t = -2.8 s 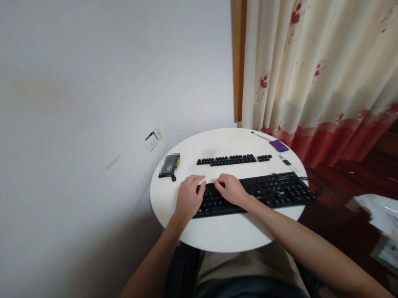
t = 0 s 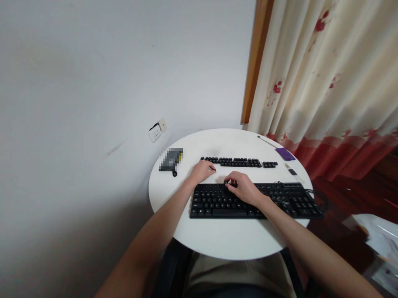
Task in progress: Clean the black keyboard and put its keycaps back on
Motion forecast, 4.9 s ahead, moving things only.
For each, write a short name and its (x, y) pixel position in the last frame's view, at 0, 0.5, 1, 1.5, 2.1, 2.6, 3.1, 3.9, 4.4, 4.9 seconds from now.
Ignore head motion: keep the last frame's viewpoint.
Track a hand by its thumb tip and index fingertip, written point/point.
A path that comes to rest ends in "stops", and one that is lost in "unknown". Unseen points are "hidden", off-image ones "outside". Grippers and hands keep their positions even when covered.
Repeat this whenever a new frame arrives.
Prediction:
black keyboard: (252, 201) (252, 201) (252, 201) (252, 201) (252, 201) (252, 201) (252, 201) (252, 201) (248, 199) (238, 198)
black keycap: (215, 171) (215, 170) (219, 192) (219, 193) (219, 194) hidden hidden hidden hidden hidden
black keycap: (226, 183) (225, 182) (224, 186) (222, 193) (223, 195) hidden hidden hidden hidden hidden
left hand: (214, 171)/(215, 171) (215, 172)/(216, 170) (220, 193)/(222, 195) (218, 195)/(222, 196) (218, 195)/(222, 196) (219, 198)/(221, 198) (220, 202)/(222, 200) (221, 205)/(223, 196) (223, 216)/(222, 196) (207, 214)/(208, 194)
right hand: (227, 184)/(224, 183) (227, 184)/(224, 183) (225, 187)/(222, 187) (224, 194)/(222, 195) (224, 195)/(223, 197) (221, 194)/(224, 199) (222, 195)/(225, 202) (225, 196)/(223, 200) (223, 204)/(221, 198) (210, 204)/(208, 197)

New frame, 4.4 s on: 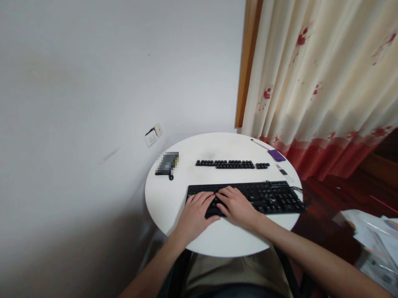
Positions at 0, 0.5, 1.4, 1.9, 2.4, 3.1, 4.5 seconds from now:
black keyboard: (243, 199) (233, 199) stops
black keycap: (217, 167) (217, 167) (217, 167) (217, 168) (218, 169) (217, 172) (210, 192)
black keycap: (220, 167) (220, 167) (220, 167) (220, 167) (222, 167) (222, 170) (213, 192)
left hand: (219, 216)/(218, 197) (204, 215)/(204, 196) (216, 165)/(218, 164) (217, 169)/(218, 167) (217, 171)/(217, 170) (217, 173)/(218, 173) (208, 194)/(211, 196)
right hand: (219, 205)/(217, 199) (207, 205)/(205, 198) (225, 166)/(224, 165) (223, 170)/(221, 169) (225, 168)/(221, 167) (223, 172)/(221, 172) (214, 195)/(210, 195)

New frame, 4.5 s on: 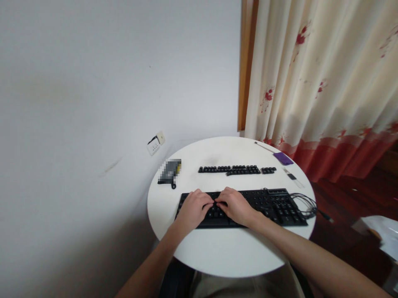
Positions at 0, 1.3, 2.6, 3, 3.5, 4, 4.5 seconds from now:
left hand: (212, 204)/(215, 206) (213, 212)/(216, 206) (210, 211)/(214, 204) (212, 211)/(215, 205) (217, 179)/(219, 174) (228, 175)/(228, 176) (229, 177)/(229, 178)
right hand: (218, 204)/(214, 205) (218, 207)/(217, 211) (218, 205)/(217, 209) (219, 205)/(218, 209) (233, 176)/(230, 176) (234, 174)/(234, 176) (233, 177)/(234, 180)

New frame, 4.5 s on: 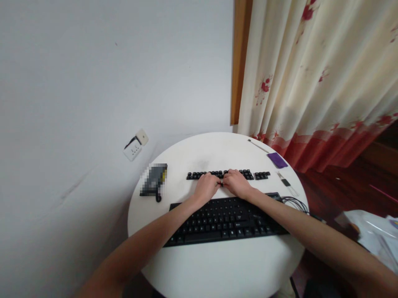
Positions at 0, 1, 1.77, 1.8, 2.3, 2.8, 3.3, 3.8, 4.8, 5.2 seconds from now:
black keycap: (219, 184) (215, 214) (215, 214) (215, 214) (215, 214) hidden hidden hidden hidden hidden
black keycap: (222, 182) (219, 213) (219, 213) (219, 213) (219, 213) hidden hidden hidden hidden hidden
left hand: (220, 185)/(221, 186) (216, 216)/(218, 218) (216, 215)/(217, 217) (216, 215)/(217, 217) (215, 215)/(217, 217) (214, 216)/(217, 218) stops
right hand: (224, 185)/(225, 188) (220, 216)/(218, 217) (219, 215)/(218, 219) (219, 215)/(218, 219) (220, 215)/(218, 219) (219, 216)/(218, 219) (219, 216)/(218, 220) stops

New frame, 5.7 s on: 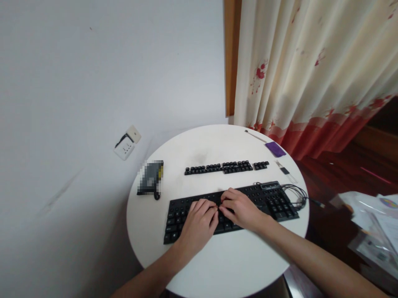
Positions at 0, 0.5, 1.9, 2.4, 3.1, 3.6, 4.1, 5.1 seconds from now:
black keycap: (225, 172) (226, 173) (215, 195) (226, 206) (226, 207) hidden hidden hidden
black keycap: (229, 171) (230, 172) (226, 177) (230, 202) (229, 205) hidden hidden hidden
left hand: (216, 213)/(219, 212) (224, 176)/(226, 173) (217, 196)/(218, 195) (227, 209)/(229, 208) (226, 208)/(229, 208) (226, 209)/(230, 209) stops
right hand: (221, 210)/(222, 214) (233, 173)/(230, 173) (226, 178)/(226, 178) (231, 203)/(230, 201) (232, 206)/(227, 206) (232, 205)/(227, 206) (230, 214)/(227, 204) (231, 213)/(227, 204)

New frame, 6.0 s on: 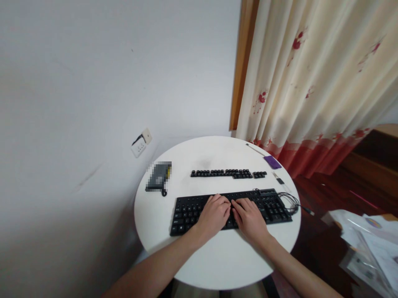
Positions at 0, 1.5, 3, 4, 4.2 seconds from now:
black keycap: (234, 177) (234, 177) (237, 175) (231, 190) (231, 198)
black keycap: (238, 177) (238, 177) (240, 175) (240, 185) (239, 195)
left hand: (230, 207)/(233, 208) (235, 219)/(235, 207) (237, 176)/(237, 177) (233, 189)/(233, 191) (233, 198)/(233, 200)
right hand: (235, 208)/(231, 201) (236, 209)/(231, 203) (244, 175)/(240, 176) (243, 185)/(241, 186) (241, 195)/(239, 195)

